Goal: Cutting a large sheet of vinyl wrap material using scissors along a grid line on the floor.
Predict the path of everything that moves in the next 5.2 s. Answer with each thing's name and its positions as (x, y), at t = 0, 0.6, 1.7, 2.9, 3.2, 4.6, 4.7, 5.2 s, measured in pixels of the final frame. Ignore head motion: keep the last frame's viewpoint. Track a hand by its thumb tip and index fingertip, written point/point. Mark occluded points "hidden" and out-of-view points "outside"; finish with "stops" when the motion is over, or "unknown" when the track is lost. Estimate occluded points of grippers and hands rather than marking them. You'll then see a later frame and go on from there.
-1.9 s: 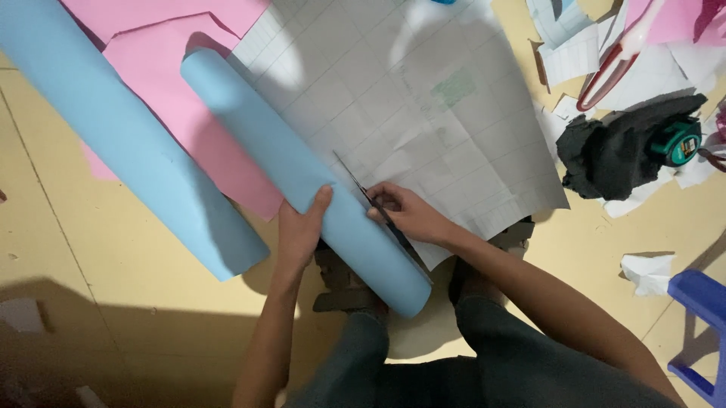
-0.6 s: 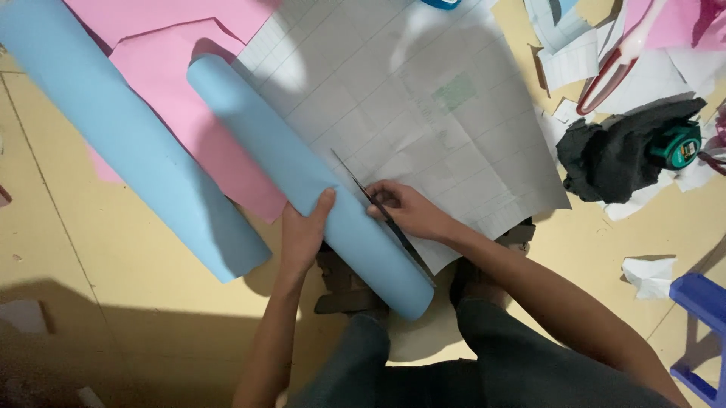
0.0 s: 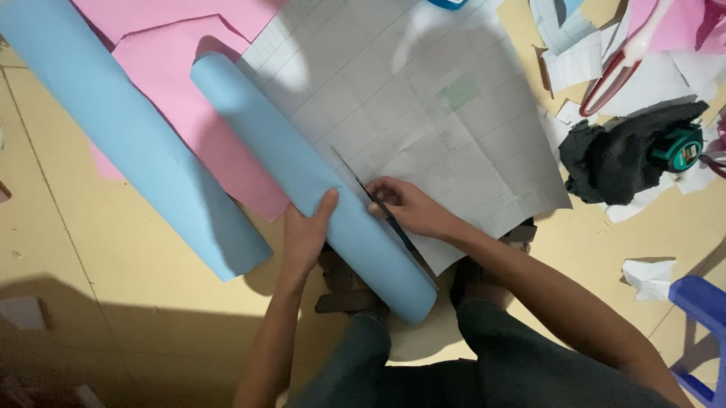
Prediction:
left hand: (334, 184)/(322, 182) (336, 187)/(323, 181) (337, 186)/(330, 187) (343, 194)/(330, 192) (346, 193)/(334, 190) stops
right hand: (366, 205)/(365, 193) (365, 205)/(364, 191) (365, 201)/(365, 189) (364, 198)/(363, 185) (363, 199)/(364, 185) (359, 194)/(359, 182) stops

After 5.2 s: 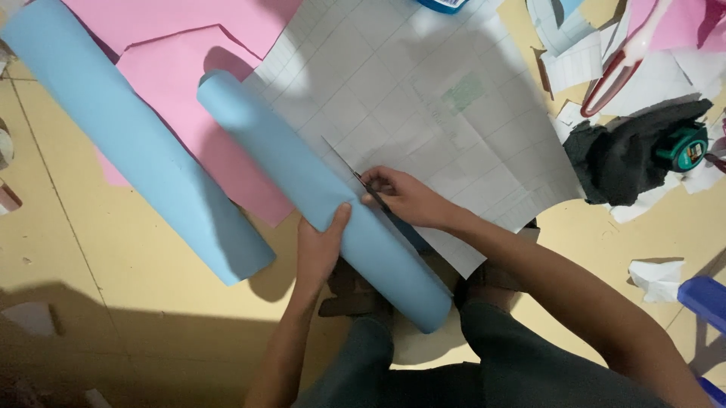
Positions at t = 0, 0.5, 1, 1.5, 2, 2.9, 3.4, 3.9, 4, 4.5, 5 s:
light blue vinyl roll with grid backing: (324, 201) (325, 203) (322, 184) (333, 209) (336, 213) (339, 215) (342, 215) (344, 217) (345, 217) (346, 218) (350, 220)
left hand: (349, 199)/(338, 197) (353, 206)/(331, 196) (337, 158)/(311, 149) (328, 180)/(313, 162) (331, 185)/(316, 167) (332, 182)/(318, 168) (335, 179)/(317, 170) (337, 183)/(319, 173) (339, 183)/(320, 173) stops
right hand: (359, 196)/(360, 185) (359, 196)/(360, 184) (364, 199)/(363, 188) (366, 201)/(364, 196) (368, 205)/(367, 199) (367, 204)/(366, 196) (361, 202)/(362, 193) stops

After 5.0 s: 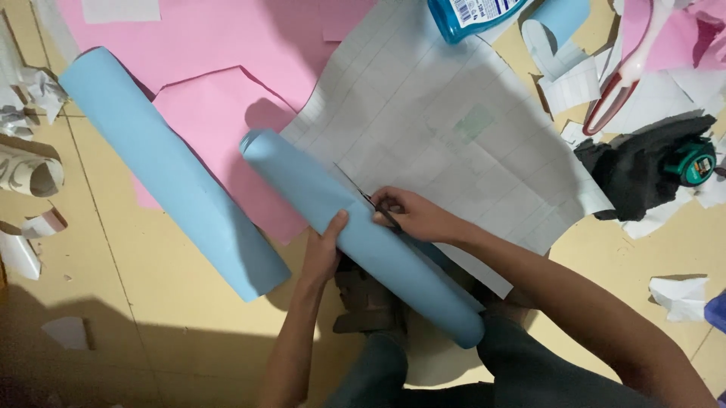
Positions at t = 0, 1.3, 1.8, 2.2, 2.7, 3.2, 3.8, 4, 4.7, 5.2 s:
black scissors: (369, 201) (364, 194) (360, 190) (361, 190) (359, 189) (356, 186) (354, 183) (353, 182) (348, 175) (342, 170)
right hand: (369, 214)/(371, 211) (362, 205)/(365, 201) (358, 202)/(363, 198) (358, 201)/(363, 198) (356, 199)/(359, 197) (353, 199)/(357, 198) (353, 193)/(355, 189) (352, 191)/(353, 187) (346, 188)/(348, 179) (341, 183)/(343, 172)

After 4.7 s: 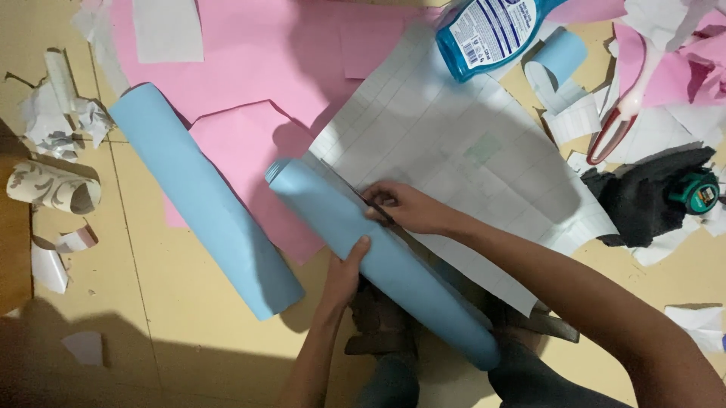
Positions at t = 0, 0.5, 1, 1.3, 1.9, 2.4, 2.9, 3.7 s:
light blue vinyl roll with grid backing: (381, 263) (382, 263) (382, 261) (378, 257) (378, 257) (374, 246) (371, 244) (377, 254)
black scissors: (363, 198) (358, 193) (352, 187) (347, 184) (342, 175) (371, 197) (353, 182) (344, 174)
left hand: (374, 234)/(354, 223) (373, 232)/(354, 224) (374, 231)/(352, 222) (371, 229)/(350, 224) (371, 228)/(347, 222) (346, 202)/(315, 199) (315, 211)/(320, 197) (328, 220)/(331, 212)
right hand: (361, 209)/(363, 201) (356, 205)/(358, 195) (348, 201)/(352, 191) (343, 196)/(347, 188) (337, 188)/(339, 182) (367, 211)/(369, 205) (346, 193)/(353, 204) (340, 183)/(335, 178)

